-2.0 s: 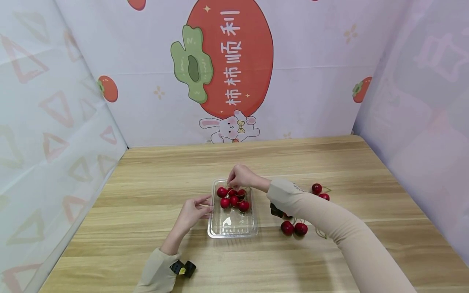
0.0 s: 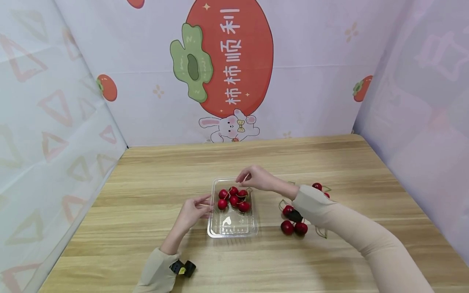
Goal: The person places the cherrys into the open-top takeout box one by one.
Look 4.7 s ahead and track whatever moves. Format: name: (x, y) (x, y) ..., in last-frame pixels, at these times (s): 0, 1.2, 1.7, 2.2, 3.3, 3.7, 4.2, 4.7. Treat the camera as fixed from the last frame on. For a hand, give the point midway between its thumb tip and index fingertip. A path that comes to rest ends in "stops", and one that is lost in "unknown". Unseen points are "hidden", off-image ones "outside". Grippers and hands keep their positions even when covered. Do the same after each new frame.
right hand: (239, 185) (266, 181) (280, 180) (287, 180) (292, 182) stops

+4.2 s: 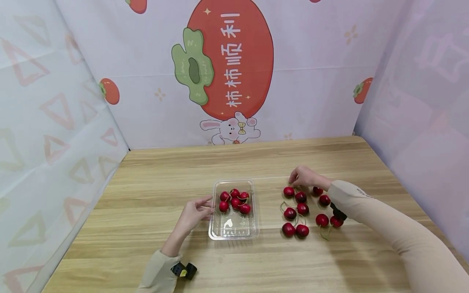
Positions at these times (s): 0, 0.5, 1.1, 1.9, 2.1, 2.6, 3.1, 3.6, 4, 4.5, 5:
pair of red cherries: (295, 195) (295, 195) (295, 195) (296, 195) (296, 193) (293, 189) (285, 189) (277, 191) (269, 193) (261, 197) (253, 204)
right hand: (292, 186) (292, 186) (293, 185) (296, 181) (296, 180) (295, 175) (288, 175) (281, 176) (275, 179) (267, 183) (260, 190)

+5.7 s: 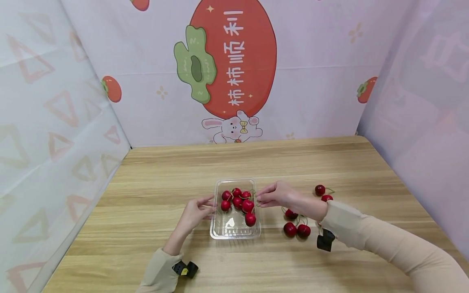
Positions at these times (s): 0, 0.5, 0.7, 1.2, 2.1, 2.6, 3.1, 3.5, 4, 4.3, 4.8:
pair of red cherries: (249, 212) (249, 217) (248, 218) (249, 220) stops
right hand: (258, 199) (257, 205) (257, 206) (255, 209) (254, 211) (255, 210) (262, 204) (267, 200) (272, 198) (276, 198) (281, 199)

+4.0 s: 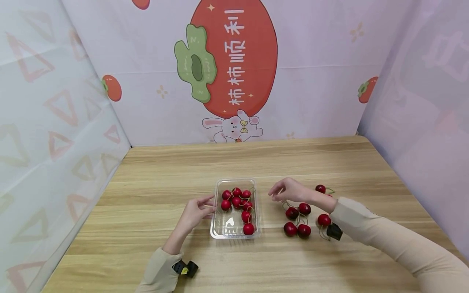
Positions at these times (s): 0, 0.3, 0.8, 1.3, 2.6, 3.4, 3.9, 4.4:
right hand: (273, 198) (276, 198) (282, 199) (286, 202) (284, 205) (287, 203) (289, 201) (290, 200)

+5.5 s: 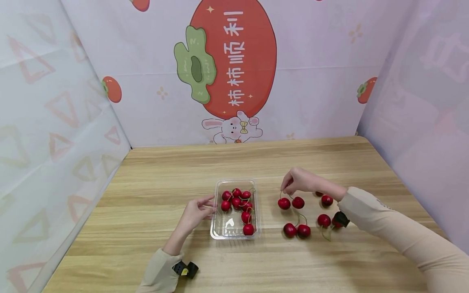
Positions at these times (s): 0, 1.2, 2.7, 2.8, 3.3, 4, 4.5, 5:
pair of red cherries: (291, 203) (277, 197) (244, 201) (242, 201) (237, 206) (234, 210) (234, 214) (237, 217)
right hand: (285, 193) (271, 187) (238, 193) (236, 193) (231, 200) (228, 206) (230, 210) (233, 213)

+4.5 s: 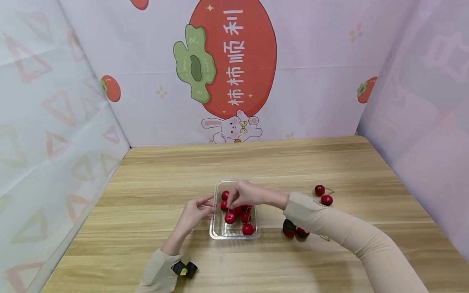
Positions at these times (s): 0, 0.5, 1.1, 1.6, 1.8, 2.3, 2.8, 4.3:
right hand: (229, 210) (233, 213) (238, 219) (244, 222) (245, 222) (249, 213) (259, 208) (289, 211)

